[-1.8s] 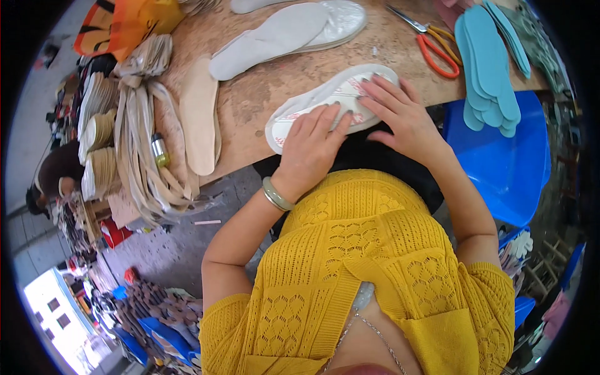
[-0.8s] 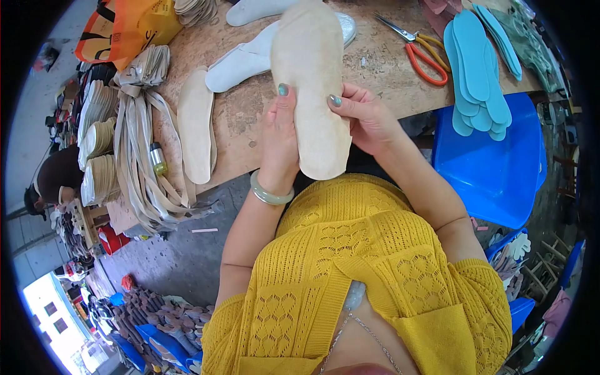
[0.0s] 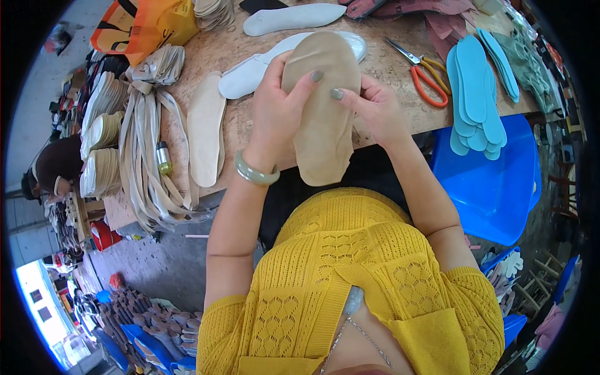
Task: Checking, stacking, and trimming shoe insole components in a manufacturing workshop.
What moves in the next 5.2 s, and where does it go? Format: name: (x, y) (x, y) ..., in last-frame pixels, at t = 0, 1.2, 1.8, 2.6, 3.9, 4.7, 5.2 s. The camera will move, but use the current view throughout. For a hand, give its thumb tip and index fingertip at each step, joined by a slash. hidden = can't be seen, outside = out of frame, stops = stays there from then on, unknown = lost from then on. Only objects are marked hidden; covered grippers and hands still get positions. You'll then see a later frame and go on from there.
beige insole with red-printed white backing: (323, 108) (324, 132) (327, 136) (320, 126) (324, 135) (327, 125) (315, 118)
left hand: (313, 68)/(302, 58) (319, 89)/(322, 85) (318, 93)/(321, 96) (296, 76)/(298, 93) (322, 80)/(320, 84) (309, 60)/(306, 74) (291, 50)/(292, 59)
right hand: (337, 92)/(329, 80) (321, 74)/(313, 71) (316, 63)/(309, 53) (320, 62)/(313, 63) (322, 62)/(317, 59) (320, 57)/(315, 64) (319, 112)/(312, 96)

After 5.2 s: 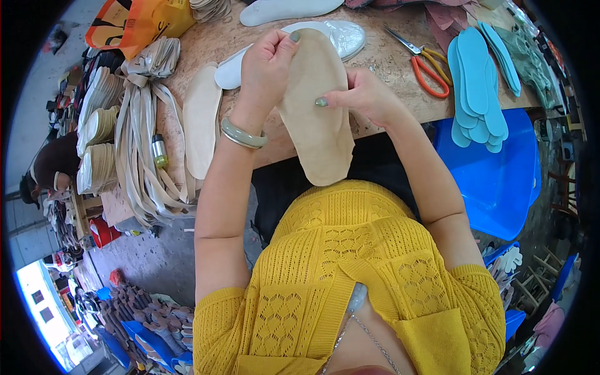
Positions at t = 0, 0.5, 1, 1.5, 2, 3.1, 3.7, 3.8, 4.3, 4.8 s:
beige insole with red-printed white backing: (316, 106) (314, 103) (307, 78) (316, 90) (309, 66) (319, 70) (301, 52) (307, 53) (296, 149) (294, 115)
left hand: (292, 37)/(292, 46) (277, 47)/(295, 50) (289, 81)/(301, 93) (278, 65)/(302, 61) (295, 76)/(306, 73) (290, 73)/(304, 74) (272, 54)/(289, 57) (274, 52)/(295, 55) (279, 92)/(321, 92) (279, 98)/(284, 77)
right hand: (320, 99)/(313, 84) (325, 54)/(312, 64) (315, 79)/(312, 86) (335, 75)/(316, 85) (323, 113)/(316, 83) (332, 80)/(322, 78) (320, 103)/(314, 103) (323, 101)/(316, 104) (341, 87)/(329, 73) (434, 74)/(429, 52)

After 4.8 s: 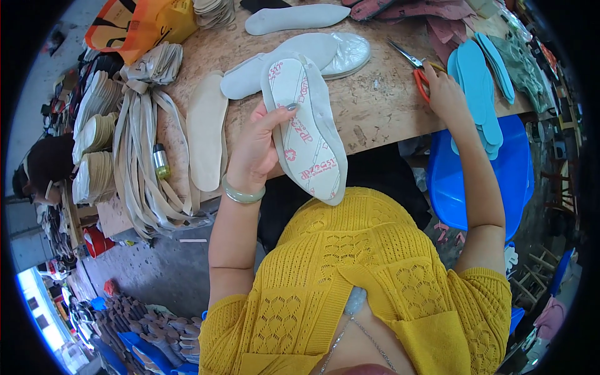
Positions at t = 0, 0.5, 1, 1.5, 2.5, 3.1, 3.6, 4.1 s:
beige insole with red-printed white backing: (304, 128) (293, 127) (301, 126) (298, 127) (309, 130) (320, 138) (321, 139) (323, 144)
scissors with orange and yellow handles: (421, 68) (427, 101) (368, 166) (365, 168) (367, 167) (373, 166) (375, 166) (375, 162)
left hand: (290, 110)/(293, 88) (281, 105)/(282, 89) (290, 94)/(293, 79) (285, 92)/(290, 77) (295, 110)/(297, 90) (314, 121)/(317, 104) (311, 125)/(310, 100) (319, 133)/(321, 111)
right hand: (433, 86)/(428, 64) (428, 132)/(422, 86) (353, 206)/(358, 152) (348, 207)/(358, 152) (344, 202)/(356, 147) (347, 201)/(361, 144) (349, 196)/(363, 146) (348, 196)/(363, 140)

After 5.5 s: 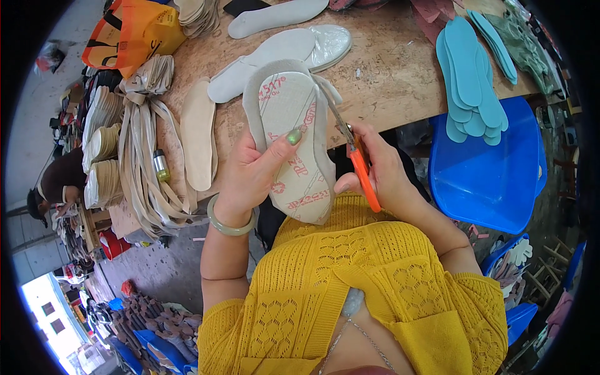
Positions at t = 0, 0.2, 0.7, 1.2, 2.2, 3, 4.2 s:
beige insole with red-printed white backing: (292, 142) (293, 144) (303, 142) (309, 141) (379, 141) (305, 124) (275, 109)
scissors with orange and yellow handles: (353, 148) (354, 147) (353, 150) (361, 155) (395, 157) (396, 51) (389, 43)
left hand: (290, 134)/(291, 110) (294, 141)/(295, 112) (300, 119)/(301, 97) (299, 110)/(297, 86) (362, 112)/(361, 89) (279, 69)/(283, 53) (259, 100)/(275, 89)
right hand: (329, 192)/(348, 125) (328, 192)/(348, 122) (328, 197)/(348, 126) (335, 198)/(356, 131) (365, 180)/(396, 135) (393, 64)/(400, 50) (316, 112)/(303, 111)

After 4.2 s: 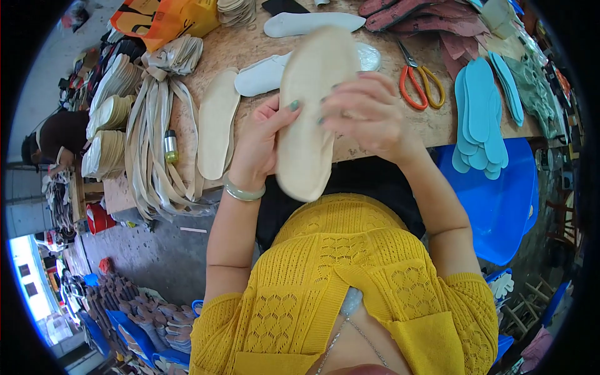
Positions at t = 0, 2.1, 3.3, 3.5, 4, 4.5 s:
beige insole with red-printed white backing: (311, 112) (214, 105) (221, 122) stops
thin white insole liner: (264, 74) (292, 67) (335, 94) (333, 96) (332, 98) (333, 106)
thin beige and white insole liner: hidden hidden (347, 58) (345, 59) (345, 64) (348, 81)
left hand: (291, 100)/(306, 94) (237, 115)/(225, 93) (330, 94)/(332, 76) (330, 96)/(332, 78) (329, 93)/(328, 83) (331, 100)/(332, 94)
right hand: (345, 123)/(334, 119) (340, 54)/(342, 41) (343, 78)/(335, 76) (342, 80)/(334, 79) (341, 84)/(335, 83) (349, 96)/(344, 94)

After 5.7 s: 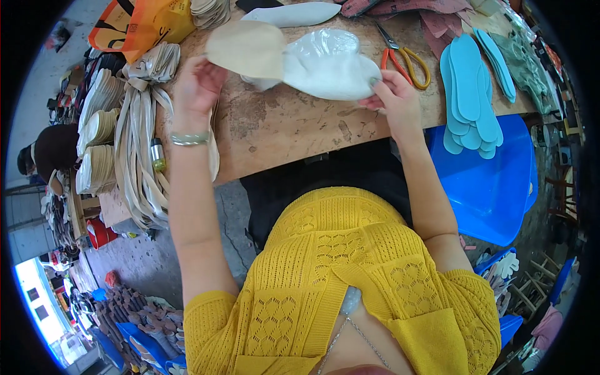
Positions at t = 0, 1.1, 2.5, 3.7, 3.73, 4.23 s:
thin white insole liner: (323, 75) (355, 106) (306, 111) (303, 135) (304, 136) (294, 121)
thin beige and white insole liner: (251, 52) (291, 28) stops
left hand: (205, 54)/(213, 53) (308, 95)/(293, 95) (271, 92)/(285, 89) (309, 102)/(315, 95) (310, 102)/(316, 95) (286, 77)/(291, 73)
right hand: (374, 83)/(370, 76) (336, 131)/(334, 118) (312, 76)/(314, 73) (331, 134)/(333, 146) (329, 134)/(333, 145) (392, 62)/(403, 47)

